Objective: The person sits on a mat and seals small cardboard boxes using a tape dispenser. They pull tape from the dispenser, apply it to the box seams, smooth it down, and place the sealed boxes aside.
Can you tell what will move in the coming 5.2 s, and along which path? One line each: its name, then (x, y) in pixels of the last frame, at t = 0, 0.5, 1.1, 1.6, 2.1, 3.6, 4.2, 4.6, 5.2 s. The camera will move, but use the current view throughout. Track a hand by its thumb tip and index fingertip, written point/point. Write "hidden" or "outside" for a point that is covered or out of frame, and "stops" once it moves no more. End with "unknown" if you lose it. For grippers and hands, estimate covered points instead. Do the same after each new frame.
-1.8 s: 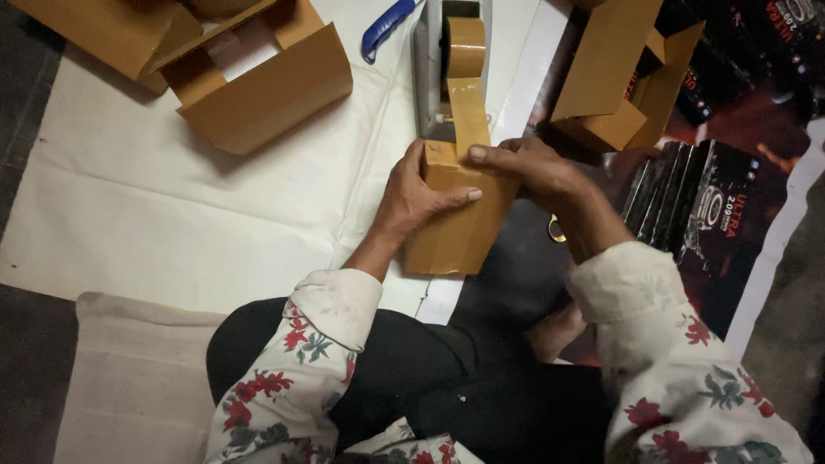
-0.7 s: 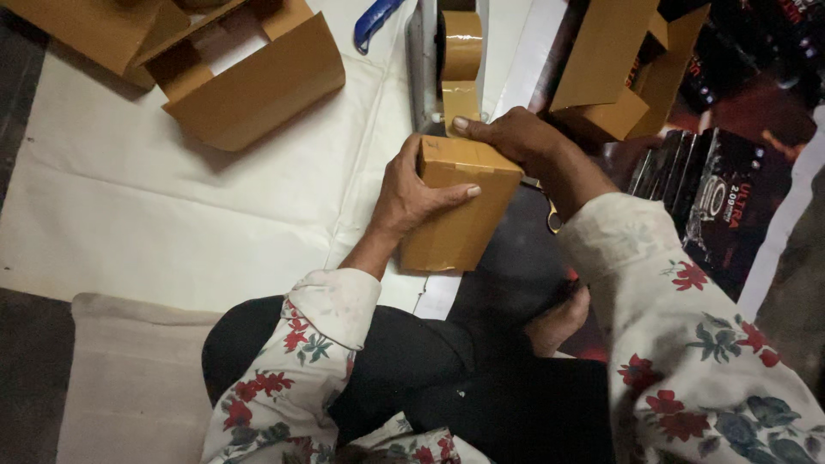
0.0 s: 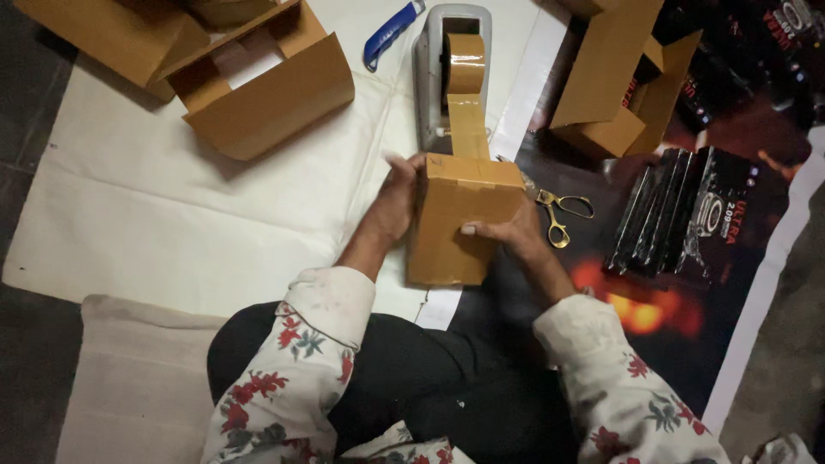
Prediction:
small brown cardboard box: (464, 222) (464, 229) (463, 213) (467, 208) (467, 211) (471, 206) (466, 218) (463, 257) (444, 250)
grey dispenser with brown tape: (455, 77) (456, 44) (461, 63) (461, 63) (461, 63) (461, 63) (461, 63) (480, 64) (470, 111)
left hand: (412, 155)/(455, 161) (379, 83)/(462, 120) (464, 240)/(445, 184) (465, 234)/(446, 184) (468, 234)/(443, 180) (471, 234)/(447, 184) (387, 115)/(450, 150) (410, 98)/(449, 129) (428, 198)/(418, 190)
right hand: (469, 229)/(481, 179) (466, 246)/(473, 205) (470, 249)/(478, 196) (469, 214)/(476, 185) (465, 186)/(478, 189) (527, 191)/(477, 207) (490, 190)/(468, 199) (499, 241)/(482, 222) (473, 260)/(481, 206)

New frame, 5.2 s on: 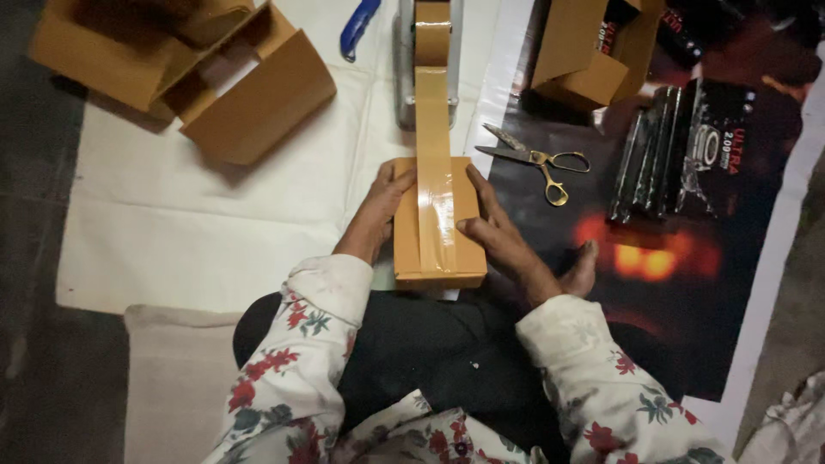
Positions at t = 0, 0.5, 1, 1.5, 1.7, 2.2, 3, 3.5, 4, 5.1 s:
left hand: (416, 169)/(408, 164) (407, 154)/(406, 150) (404, 152)/(412, 156) (393, 154)/(409, 158) (397, 154)/(404, 155) (391, 155)/(403, 159) (392, 154)/(405, 157) (388, 155)/(401, 156) (414, 158)/(404, 155) (411, 156)/(412, 156)
right hand: (465, 223)/(468, 170) (470, 155)/(455, 150) (478, 161)/(463, 154) (475, 162)/(458, 151) (475, 162)/(458, 147) (474, 161)/(457, 145) (475, 163)/(458, 144) (474, 160)/(458, 142) (475, 159)/(460, 141) (426, 144)/(480, 108)

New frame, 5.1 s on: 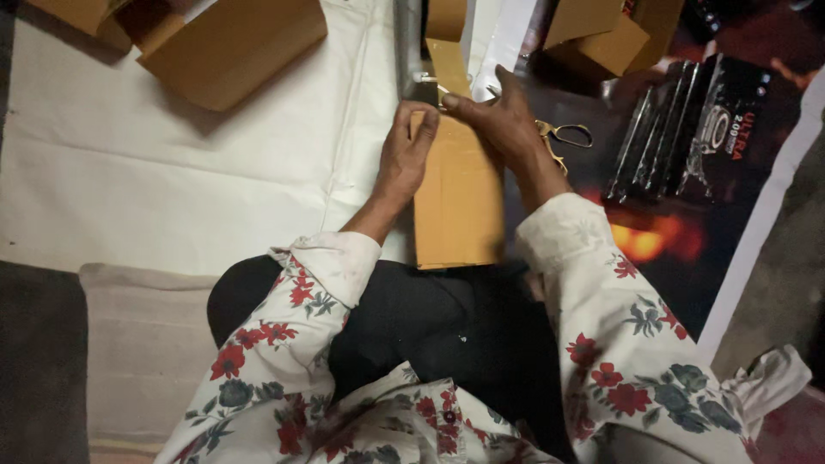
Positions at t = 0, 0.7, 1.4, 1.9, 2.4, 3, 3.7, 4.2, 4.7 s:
small brown cardboard box: (458, 191) (452, 190) (457, 178) (457, 178) (454, 196) (453, 192) (455, 208) (453, 208) (465, 208)
left hand: (434, 113)/(432, 113) (409, 103)/(428, 113) (411, 92)/(425, 104) (407, 94)/(423, 111) (412, 105)/(425, 118) (430, 60)/(460, 85) (467, 94)/(464, 104) (469, 94)/(470, 103) (467, 107)/(465, 118)
right hand: (450, 101)/(505, 66) (436, 163)/(514, 105) (454, 226)/(498, 166) (453, 247)/(498, 178) (447, 169)/(465, 144) (452, 161)/(457, 145) (452, 176)/(453, 162) (450, 177)/(450, 170) (459, 182)/(457, 177)

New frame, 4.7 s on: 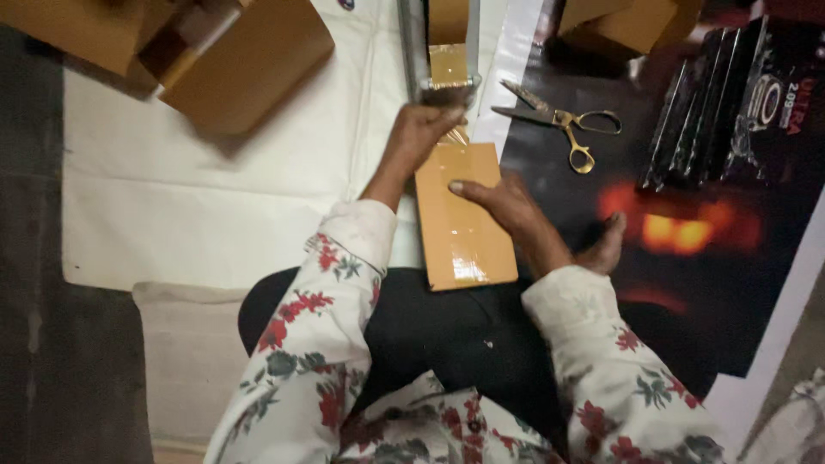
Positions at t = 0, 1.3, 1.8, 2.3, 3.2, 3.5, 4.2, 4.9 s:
small brown cardboard box: (465, 215) (568, 312) (568, 326) (570, 325) (519, 310) (545, 296) (512, 239) (518, 224)
left hand: (459, 118)/(460, 128) (598, 313)/(602, 282) (582, 299)/(557, 234) (582, 377)/(582, 321) (561, 360)/(517, 267) (464, 298)/(466, 276) (425, 201)/(463, 210) (454, 207)/(468, 209)
right hand: (456, 191)/(456, 185) (551, 335)/(574, 282) (541, 359)/(620, 301) (547, 351)/(652, 282) (536, 318)/(563, 283) (537, 326)/(545, 309) (572, 221)/(571, 215) (572, 215)/(579, 209)

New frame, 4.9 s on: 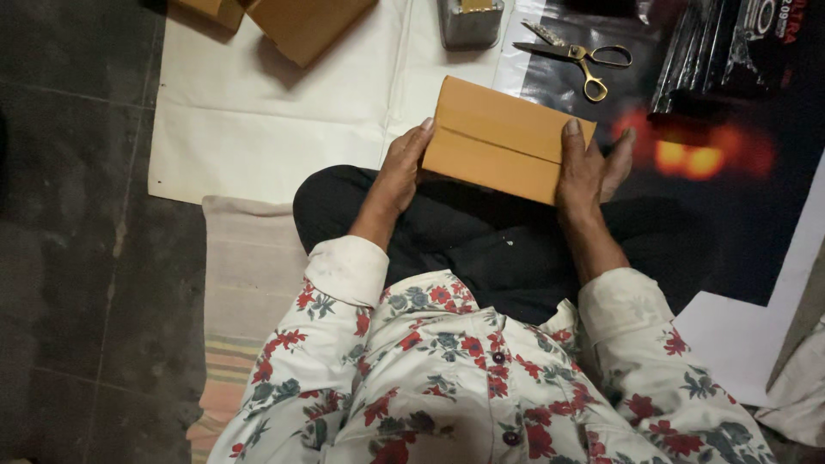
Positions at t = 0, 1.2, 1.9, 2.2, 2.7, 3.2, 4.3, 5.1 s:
small brown cardboard box: (507, 140) (499, 147) (497, 150) (501, 142) (508, 136) (494, 154) (491, 153) (491, 165)
left hand: (426, 119)/(450, 124) (419, 118)/(440, 125) (430, 122)/(438, 140) (426, 125)/(443, 129) (436, 133)/(440, 121) (425, 115)/(436, 136) (449, 119)/(436, 128) (433, 127)/(437, 124)
right hand: (570, 130)/(586, 126) (562, 126)/(576, 130) (559, 127)/(573, 132) (563, 125)/(590, 131) (572, 122)/(618, 125) (561, 131)/(573, 133) (544, 130)/(605, 101) (575, 119)/(568, 119)

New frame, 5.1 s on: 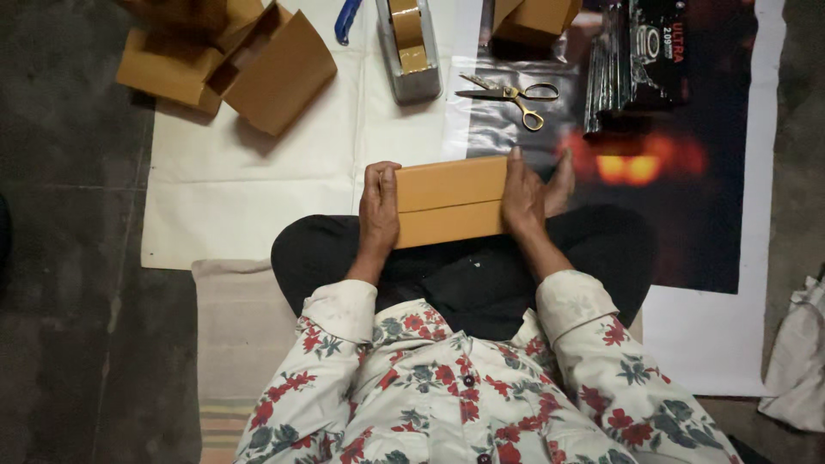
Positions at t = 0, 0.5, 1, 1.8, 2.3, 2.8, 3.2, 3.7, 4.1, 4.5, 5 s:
small brown cardboard box: (450, 201) (471, 217) (447, 181) (449, 175) (446, 189) (440, 191) (442, 197) (449, 216) (470, 225) (462, 210) (243, 111)
left hand: (388, 171)/(395, 170) (440, 215)/(426, 201) (456, 232)/(466, 212) (427, 218)/(413, 201) (406, 230)/(403, 215) (405, 232)/(401, 215) (411, 230)/(411, 216) (413, 201)/(388, 196) (417, 249)/(410, 242) (406, 232)/(411, 222) (255, 184)/(261, 174)
right hand: (517, 158)/(516, 160) (446, 190)/(485, 140) (536, 159)/(503, 155) (446, 178)/(481, 124) (564, 114)/(501, 120) (524, 140)/(487, 130) (489, 146)/(488, 145) (478, 179)/(487, 166) (507, 170)/(500, 166) (548, 127)/(523, 131) (519, 141)/(513, 146)

